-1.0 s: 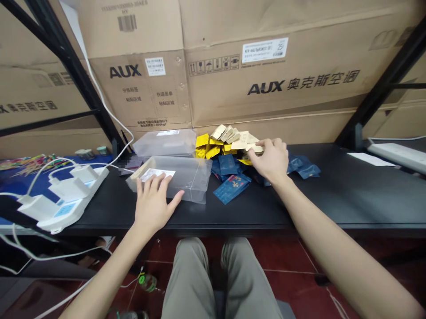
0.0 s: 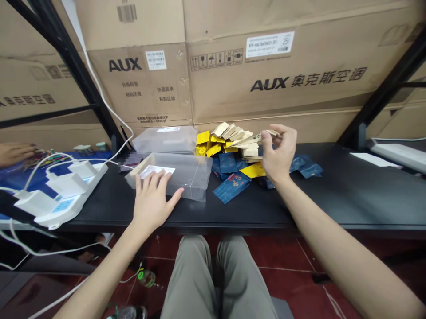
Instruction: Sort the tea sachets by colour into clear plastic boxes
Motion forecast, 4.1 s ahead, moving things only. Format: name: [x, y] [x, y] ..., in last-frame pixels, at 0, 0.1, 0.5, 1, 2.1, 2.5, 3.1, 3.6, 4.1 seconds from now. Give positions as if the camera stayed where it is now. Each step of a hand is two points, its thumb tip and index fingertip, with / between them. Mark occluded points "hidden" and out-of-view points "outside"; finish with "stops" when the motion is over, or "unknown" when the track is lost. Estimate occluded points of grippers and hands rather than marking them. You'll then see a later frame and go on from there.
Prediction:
bunch of beige tea sachets: [265, 136] [262, 135] [235, 154] [242, 149] [220, 166] [204, 179] [184, 172] [183, 172] [178, 173]
left hand: [181, 188]/[171, 173] [181, 189]/[171, 174] [181, 189]/[171, 173] [180, 189]/[173, 169] [192, 170]/[191, 164] [199, 181]/[196, 170] [178, 188]/[171, 174] stops
right hand: [264, 132]/[269, 126] [258, 135]/[266, 124] [231, 151]/[230, 142] [241, 148]/[243, 142] [227, 161]/[225, 160] [208, 185]/[204, 175] [191, 175]/[194, 170] [189, 174]/[187, 170] [180, 171]/[188, 181]

